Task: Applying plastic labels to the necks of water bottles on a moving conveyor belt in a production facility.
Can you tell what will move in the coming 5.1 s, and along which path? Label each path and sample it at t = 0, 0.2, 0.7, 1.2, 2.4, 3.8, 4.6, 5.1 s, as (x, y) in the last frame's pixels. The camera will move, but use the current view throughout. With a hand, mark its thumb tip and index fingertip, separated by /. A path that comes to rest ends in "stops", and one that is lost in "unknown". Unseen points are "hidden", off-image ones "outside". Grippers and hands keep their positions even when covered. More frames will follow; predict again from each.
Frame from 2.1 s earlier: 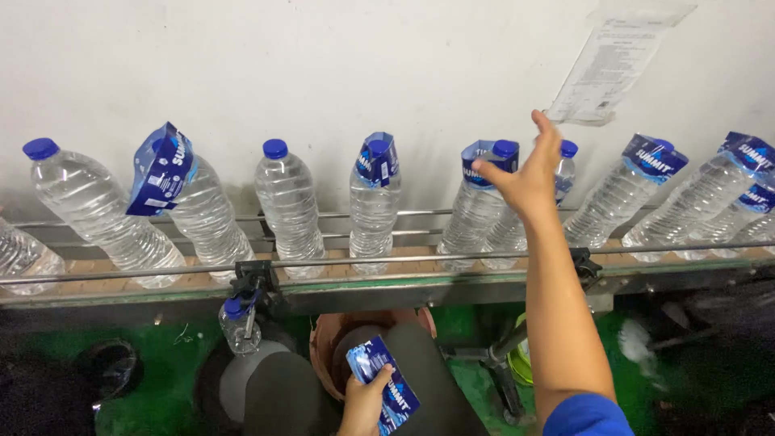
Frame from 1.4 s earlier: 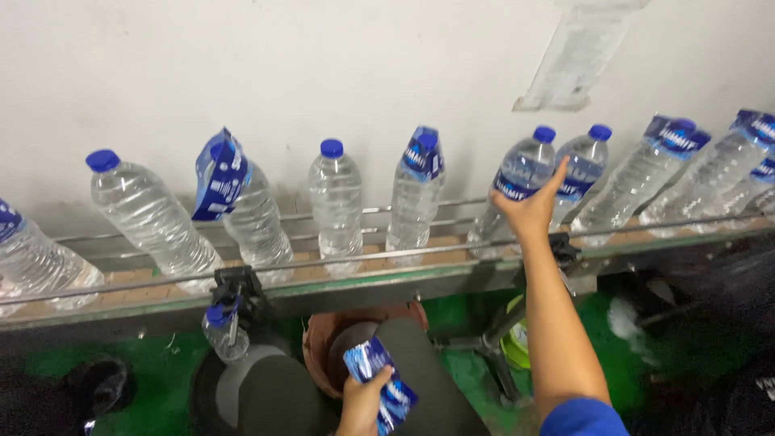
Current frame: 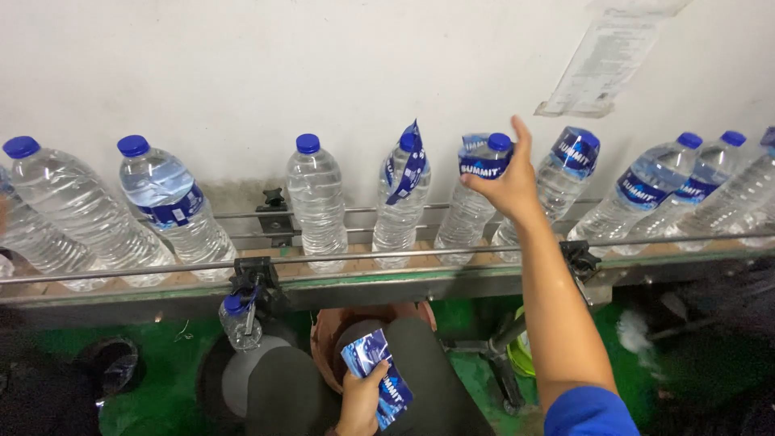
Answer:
stack of blue plastic labels: (378, 377) (374, 379) (373, 381) (368, 380) (347, 388) (350, 388) (349, 388) (352, 394)
blue Summit label sleeve: (484, 160) (508, 177) (561, 199) (561, 199) (561, 199) (561, 199) hidden hidden
blue Summit label sleeve: hidden hidden hidden (489, 144) outside stops
blue Summit label sleeve: hidden hidden hidden hidden hidden (467, 207) (551, 229) (722, 242)
left hand: (381, 356)/(377, 352) (382, 358)/(376, 356) (372, 351)/(363, 359) (367, 364)/(375, 355) (357, 375)/(356, 382) (359, 371)/(357, 374) (359, 371)/(358, 372) (351, 365)/(361, 369)
right hand: (462, 178)/(515, 119) (481, 185)/(564, 147) (435, 292)/(457, 258) (467, 153)/(473, 163) (415, 311)/(429, 291) (442, 167)/(454, 143) (503, 206)/(569, 172) (369, 363)/(373, 369)

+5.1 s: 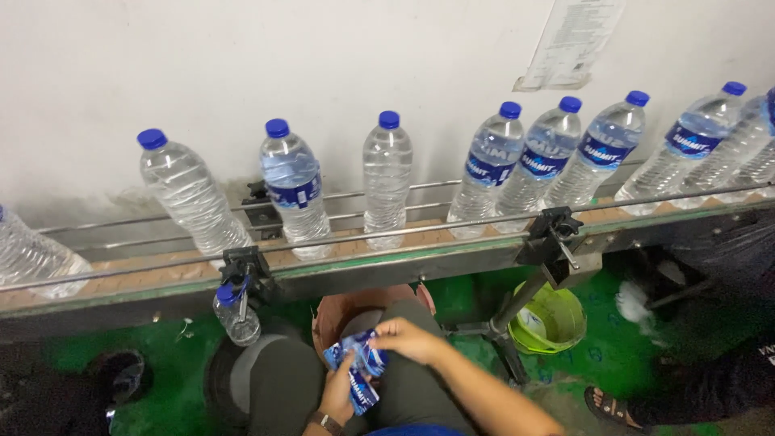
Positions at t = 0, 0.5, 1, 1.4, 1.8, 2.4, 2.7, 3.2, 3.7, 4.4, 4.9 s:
blue Summit label sleeve: (367, 354) (434, 124) (475, 136) (523, 138) (539, 163) (592, 155) (592, 155) (592, 155) (592, 155) hidden hidden
blue Summit label sleeve: hidden hidden hidden hidden hidden (367, 340) (478, 98) (491, 133) (598, 129) stops
blue Summit label sleeve: hidden hidden hidden hidden hidden hidden hidden hidden hidden (325, 349) (243, 163)
left hand: (353, 349)/(362, 353) (364, 359)/(364, 360) (360, 360)/(351, 360) (360, 362)/(351, 364) (364, 362)/(358, 364) (364, 349)/(369, 359) (366, 360)/(371, 354) (362, 359)/(361, 362) (363, 358)/(360, 361) (345, 346)/(354, 360) (354, 354)/(352, 354)
right hand: (368, 344)/(372, 349) (430, 128)/(436, 112) (460, 150)/(521, 97) (494, 147)/(564, 99) (514, 170)/(581, 135) (378, 342)/(370, 341) (461, 114)/(468, 113) (494, 132)/(558, 94) (494, 217)/(524, 203) (353, 346)/(347, 346) (344, 158)/(353, 135)

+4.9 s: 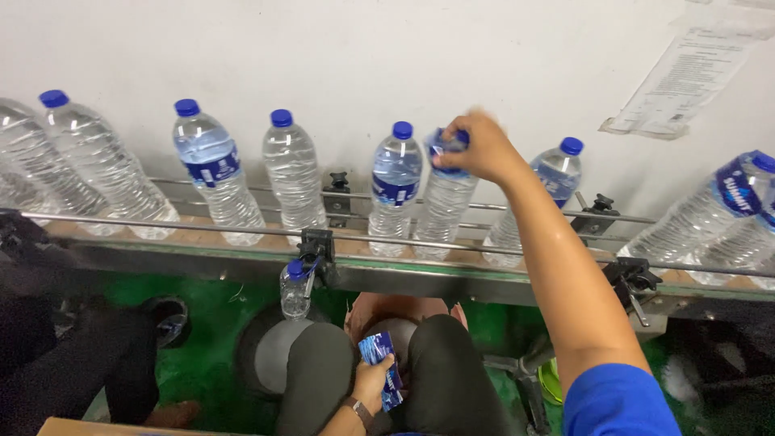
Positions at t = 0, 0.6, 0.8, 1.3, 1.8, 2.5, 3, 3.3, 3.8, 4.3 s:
stack of blue plastic labels: (381, 367) (386, 368) (388, 367) (392, 368) (385, 370) (389, 374) (386, 374) (385, 375) (404, 350) (414, 361)
blue Summit label sleeve: (448, 151) (507, 196) (743, 187) stops
blue Summit label sleeve: hidden hidden hidden (405, 307) (466, 152) (565, 152) (600, 165) (629, 168) outside outside
left hand: (391, 353)/(388, 353) (389, 358)/(387, 355) (394, 353)/(390, 354) (397, 341)/(405, 348) (394, 354)/(396, 357) (393, 359)/(391, 361) (393, 359)/(391, 360) (394, 361)/(392, 363) (410, 327)/(408, 335) (417, 344)/(425, 336)
right hand: (433, 163)/(446, 142) (481, 205)/(553, 162) (485, 228)/(560, 205) (403, 316)/(418, 324) (439, 163)/(446, 139) (510, 174)/(585, 138) (548, 177)/(654, 147) (576, 178)/(690, 146) (488, 279)/(476, 283) (538, 146)/(544, 141)

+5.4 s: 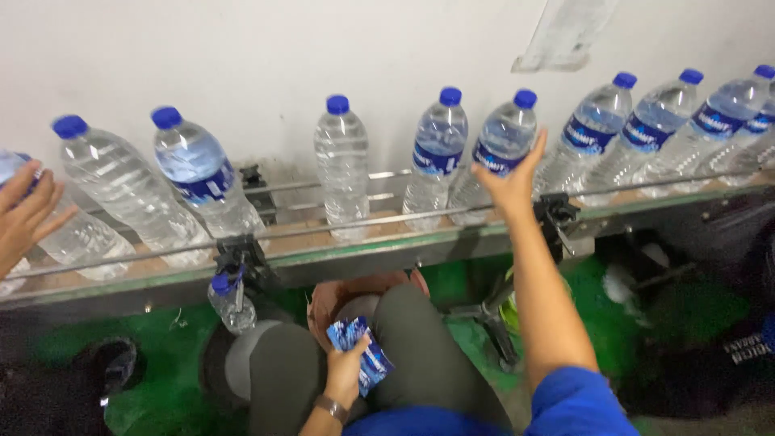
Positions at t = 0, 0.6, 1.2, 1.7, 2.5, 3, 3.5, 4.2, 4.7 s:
stack of blue plastic labels: (361, 352) (365, 359) (362, 357) (352, 354) (361, 355) (361, 354) (358, 352) (345, 356) (353, 348)
blue Summit label sleeve: (499, 157) (537, 145) (537, 145) (537, 145) (537, 145) (537, 145) (537, 145) hidden hidden
blue Summit label sleeve: hidden (390, 219) (460, 104) (587, 109) (587, 109) (587, 109) (587, 109) hidden hidden
blue Summit label sleeve: hidden hidden hidden hidden (377, 97) (430, 125) (548, 145) stops
blue Summit label sleeve: hidden hidden hidden hidden hidden hidden hidden (351, 334) (403, 87)
left hand: (365, 335)/(359, 328) (374, 331)/(376, 337) (365, 340)/(368, 340) (357, 331)/(355, 331) (369, 338)/(369, 337) (361, 338)/(360, 339) (364, 336)/(355, 332) (339, 324)/(345, 326) (355, 334)/(364, 330)
right hand: (474, 163)/(545, 129) (399, 223)/(394, 231) (461, 102)/(500, 62) (358, 309)/(364, 288) (374, 106)/(378, 86) (411, 137)/(481, 77) (441, 201)/(505, 171) (359, 327)/(359, 331) (391, 99)/(401, 101)

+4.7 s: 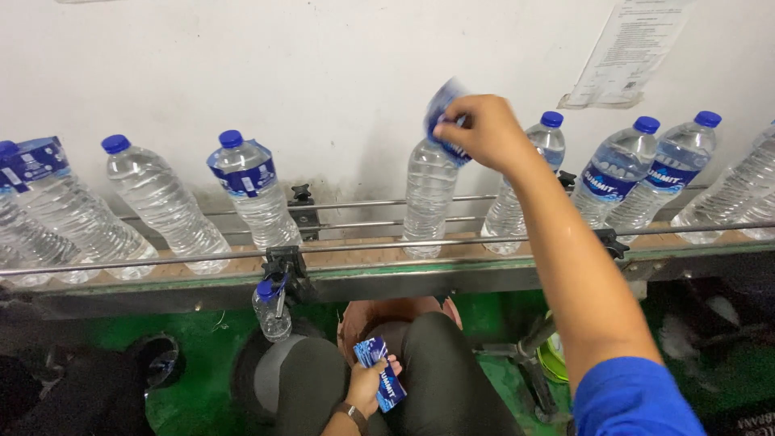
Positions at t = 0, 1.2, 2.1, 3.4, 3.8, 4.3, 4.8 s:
blue Summit label sleeve: (451, 121) (540, 175) (726, 162) (726, 162) (726, 162) (726, 162) hidden
blue Summit label sleeve: hidden hidden (379, 357) (466, 184) (508, 176) stops
blue Summit label sleeve: hidden hidden hidden hidden (379, 359) (399, 113) (430, 152)
left hand: (383, 357)/(392, 355) (383, 363)/(383, 362) (374, 346)/(377, 354) (387, 357)/(384, 359) (376, 345)/(378, 346) (382, 356)/(385, 348) (382, 354)/(377, 354)
right hand: (437, 131)/(447, 133) (514, 197)/(586, 145) (381, 355)/(382, 363) (452, 200)/(518, 151) (374, 366)/(380, 370) (403, 141)/(412, 136) (431, 170)/(490, 115)

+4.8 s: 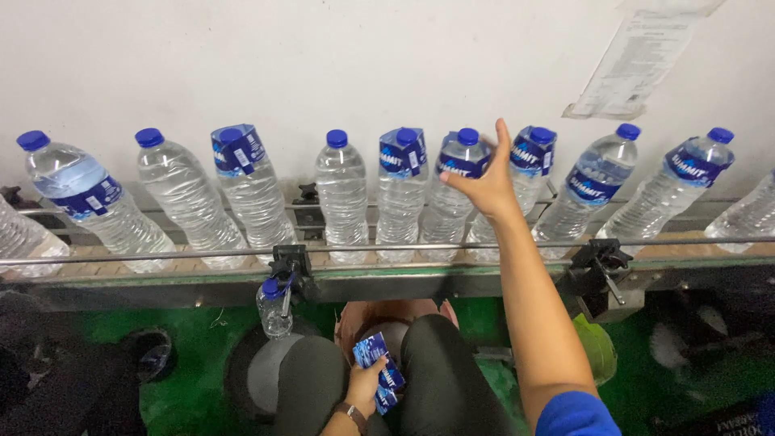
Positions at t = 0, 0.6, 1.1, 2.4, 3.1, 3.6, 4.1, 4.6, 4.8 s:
blue Summit label sleeve: (464, 161) outside outside outside outside outside outside outside hidden
blue Summit label sleeve: hidden hidden (397, 351) (556, 169) (739, 172) stops
blue Summit label sleeve: hidden hidden hidden hidden (398, 359) (525, 130) (562, 158) (604, 188) (604, 188)
left hand: (383, 355)/(378, 354) (385, 352)/(378, 350) (382, 355)/(384, 354) (390, 360)/(384, 356) (383, 348)/(389, 346) (395, 359)/(398, 351) (396, 361)/(400, 356) (393, 353)/(389, 355) (380, 344)/(392, 348)
right hand: (442, 174)/(501, 120) (440, 276)/(471, 255) (397, 353)/(396, 355) (525, 174)/(620, 143) (393, 355)/(394, 360) (515, 133)/(527, 119) (530, 168)/(613, 128) (466, 287)/(472, 277) (394, 359)/(394, 365)

